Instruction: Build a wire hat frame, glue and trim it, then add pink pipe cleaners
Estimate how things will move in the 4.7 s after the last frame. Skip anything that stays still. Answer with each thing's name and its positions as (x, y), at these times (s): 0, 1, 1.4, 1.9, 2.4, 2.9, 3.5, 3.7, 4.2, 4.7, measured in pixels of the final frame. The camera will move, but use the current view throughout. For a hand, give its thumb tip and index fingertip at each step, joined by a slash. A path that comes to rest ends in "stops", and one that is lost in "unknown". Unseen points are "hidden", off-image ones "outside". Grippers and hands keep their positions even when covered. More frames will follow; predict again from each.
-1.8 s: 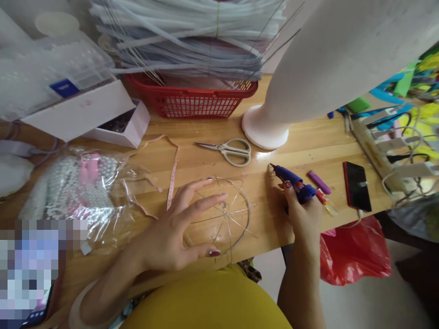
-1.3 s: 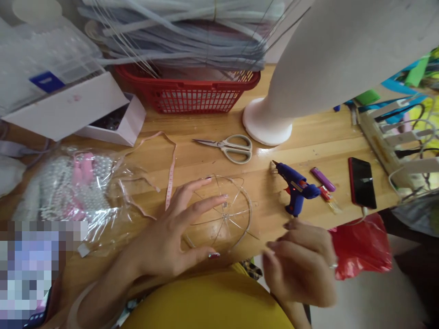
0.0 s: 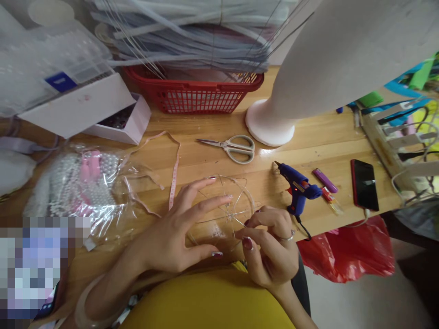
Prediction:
round wire hat frame: (224, 216) (223, 216) (224, 215) (223, 216) (224, 221) (224, 231) (223, 234) (223, 234) (225, 230) (225, 228)
left hand: (214, 240)/(230, 199) (216, 243)/(230, 201) (215, 243)/(231, 200) (214, 242)/(230, 199) (219, 243)/(231, 200) (222, 249)/(231, 200) (224, 252)/(230, 198) (224, 251)/(232, 200) (223, 248)/(233, 201) (223, 246)/(234, 201)
right hand: (250, 233)/(236, 237) (248, 238)/(236, 237) (256, 228)/(250, 230) (274, 219)/(268, 214) (275, 220)/(269, 214) (255, 229)/(253, 224) (264, 229)/(252, 230) (263, 226)/(251, 230) stops

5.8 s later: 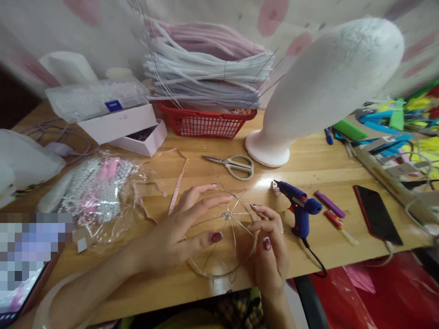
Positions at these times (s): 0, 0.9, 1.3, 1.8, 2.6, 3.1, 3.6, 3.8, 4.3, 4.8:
left hand: (223, 235)/(232, 200) (225, 240)/(232, 201) (223, 242)/(232, 202) (224, 241)/(231, 202) (223, 243)/(230, 202) (222, 242)/(232, 201) (224, 245)/(233, 201) (223, 245)/(232, 201) (223, 249)/(232, 207) (222, 250)/(232, 209)
right hand: (264, 237)/(247, 233) (268, 237)/(248, 230) (267, 236)/(247, 230) (267, 237)/(247, 232) (263, 240)/(245, 229) (263, 240)/(247, 231) (264, 240)/(247, 230) (268, 241)/(247, 230) (274, 238)/(247, 225) (271, 236)/(248, 225)

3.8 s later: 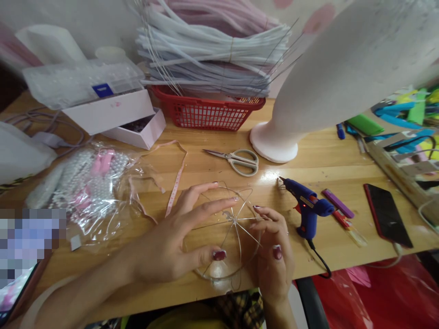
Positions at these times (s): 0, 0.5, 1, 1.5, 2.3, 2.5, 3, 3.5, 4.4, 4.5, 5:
left hand: (225, 250)/(236, 202) (225, 254)/(236, 209) (223, 255)/(236, 211) (224, 258)/(236, 211) (221, 256)/(236, 211) (222, 258)/(236, 210) (221, 259)/(238, 207) (221, 273)/(226, 200) (205, 267)/(214, 275) (204, 265)/(213, 274) (203, 262)/(210, 272)
right hand: (274, 247)/(251, 232) (281, 243)/(251, 227) (278, 241)/(252, 226) (271, 287)/(271, 251) (241, 264)/(249, 282) (243, 263)/(248, 281) (246, 265)/(248, 280) (244, 266)/(244, 281) (243, 265)/(241, 284) (242, 265)/(241, 284) (241, 265)/(240, 281)

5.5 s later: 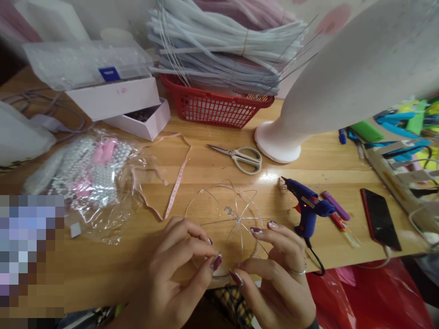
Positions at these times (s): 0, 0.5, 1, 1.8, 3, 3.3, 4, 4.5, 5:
left hand: (208, 255)/(216, 265) (210, 254)/(219, 265) (211, 251)/(220, 259) (206, 253)/(216, 265) (211, 253)/(222, 262) (213, 254)/(223, 263) (212, 256)/(223, 264) (213, 254)/(225, 263) (211, 247)/(223, 257)
right hand: (243, 259)/(241, 271) (247, 256)/(244, 271) (247, 251)/(244, 267) (246, 254)/(243, 270) (251, 253)/(247, 269) (253, 256)/(248, 271) (254, 255)/(249, 269) (254, 255)/(250, 268) (252, 251)/(249, 263)

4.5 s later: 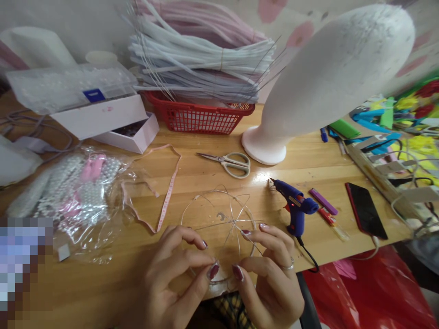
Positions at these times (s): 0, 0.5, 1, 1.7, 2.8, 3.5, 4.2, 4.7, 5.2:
round wire hat frame: (218, 235) (218, 232) (218, 232) (213, 227) (207, 223) (209, 226) (212, 223) stops
left hand: (204, 262)/(215, 270) (202, 255)/(213, 264) (200, 255)/(211, 265) (185, 232)/(189, 235) (164, 239)/(170, 234) (171, 236)/(175, 233) (169, 234)/(173, 222) (156, 228)/(167, 218) (145, 218)/(159, 212)
right hand: (243, 258)/(239, 272) (242, 255)/(238, 267) (240, 254)/(237, 267) (241, 249)/(244, 246) (257, 225)/(244, 222) (254, 233)/(239, 233) unknown

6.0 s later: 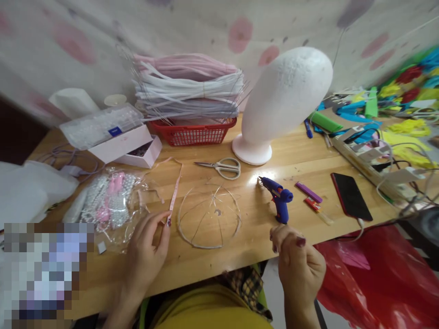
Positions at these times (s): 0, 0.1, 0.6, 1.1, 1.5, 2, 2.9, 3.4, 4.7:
round wire hat frame: (209, 216) (209, 216) (209, 216) (208, 210) (205, 204) (205, 204) (205, 204) (209, 215) (212, 227)
left hand: (167, 224)/(171, 216) (175, 230)/(172, 222) (189, 246)/(180, 234) (179, 235)/(185, 232) (169, 232)/(168, 221) (184, 224)/(172, 198) (195, 238)/(185, 211) (182, 200)/(186, 189) (187, 202)/(197, 192)
right hand: (297, 235)/(285, 263) (281, 230)/(273, 245) (243, 230)/(242, 220) (237, 230)/(233, 228) (252, 233)/(243, 229) (243, 209)/(240, 196) (256, 212)/(253, 203) (243, 225)/(240, 218) (242, 221)/(240, 219)

